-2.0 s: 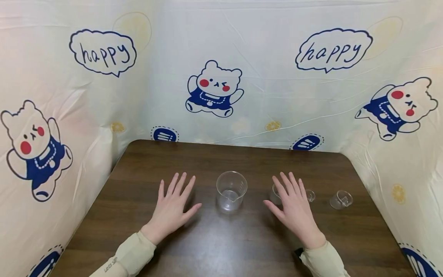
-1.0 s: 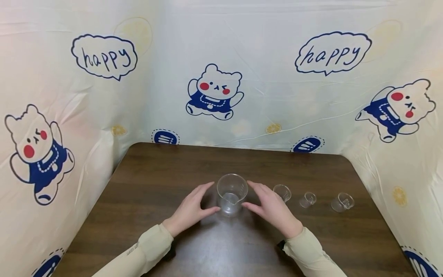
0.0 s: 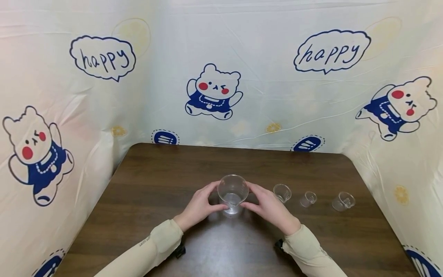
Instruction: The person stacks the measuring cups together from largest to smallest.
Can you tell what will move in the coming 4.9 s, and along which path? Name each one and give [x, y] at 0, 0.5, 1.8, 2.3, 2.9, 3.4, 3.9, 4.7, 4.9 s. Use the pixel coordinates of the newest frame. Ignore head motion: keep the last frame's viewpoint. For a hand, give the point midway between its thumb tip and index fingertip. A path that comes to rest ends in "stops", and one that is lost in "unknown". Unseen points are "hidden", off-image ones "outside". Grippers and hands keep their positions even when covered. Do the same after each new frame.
large clear glass beaker: [233, 195] [236, 203] [238, 208] stops
left hand: [220, 196] [223, 204] [225, 211] [229, 208] stops
right hand: [235, 195] [240, 203] [242, 211] [242, 210] [246, 210] [265, 197] [274, 194] stops

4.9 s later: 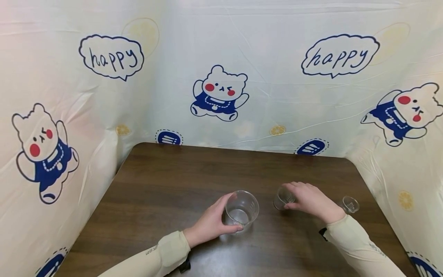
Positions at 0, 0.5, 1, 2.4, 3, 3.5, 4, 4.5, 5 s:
medium clear glass beaker: [284, 197] [286, 198] [286, 201] [284, 199] [272, 196] [264, 193] [255, 194] [248, 200] [244, 204]
right hand: [278, 197] [279, 198] [280, 199] [276, 198] [264, 196] [256, 194] [248, 196] [241, 200] [237, 205]

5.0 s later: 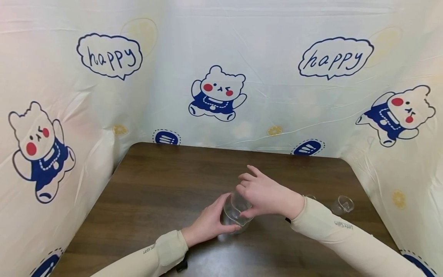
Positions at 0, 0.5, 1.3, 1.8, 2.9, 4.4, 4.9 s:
medium clear glass beaker: [242, 203] [239, 208] [238, 212] stops
right hand: [235, 204] [232, 210] [230, 212] [229, 212] [231, 212] [256, 198] [274, 197]

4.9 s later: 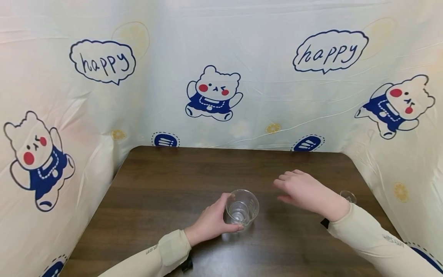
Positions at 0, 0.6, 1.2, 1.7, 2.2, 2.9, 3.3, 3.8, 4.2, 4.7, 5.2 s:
right hand: [273, 196] [294, 195] [307, 196] [323, 197] [331, 198] [341, 199] [343, 200] [343, 200] [340, 200] stops

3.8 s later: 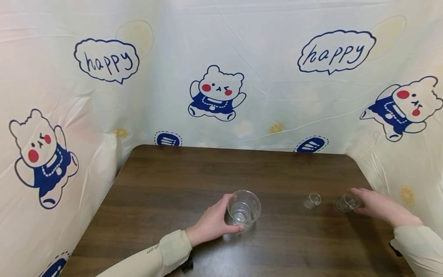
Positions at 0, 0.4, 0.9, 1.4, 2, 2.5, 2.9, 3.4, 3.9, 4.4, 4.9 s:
small clear glass beaker: [347, 202] [346, 203] [347, 203] [347, 203] [347, 203] [346, 204] [347, 204] [345, 202] [343, 201] [340, 199] [335, 199]
right hand: [346, 202] [343, 203] [343, 202] [343, 202] [342, 203] [341, 204] [341, 204] [339, 202] [336, 201] [333, 199] [328, 199]

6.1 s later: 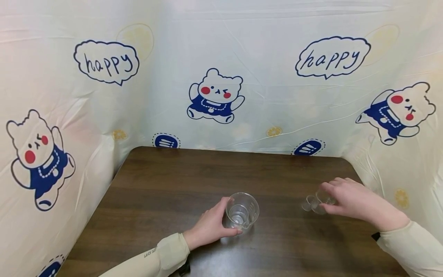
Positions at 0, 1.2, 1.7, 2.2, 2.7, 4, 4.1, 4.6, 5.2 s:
small clear glass beaker: [323, 201] [308, 199] [300, 198] [293, 196] [286, 194] [263, 190] [261, 190] [253, 193] [246, 200]
right hand: [315, 200] [300, 198] [292, 198] [283, 195] [277, 194] [254, 194] [252, 194] [244, 197] [239, 200]

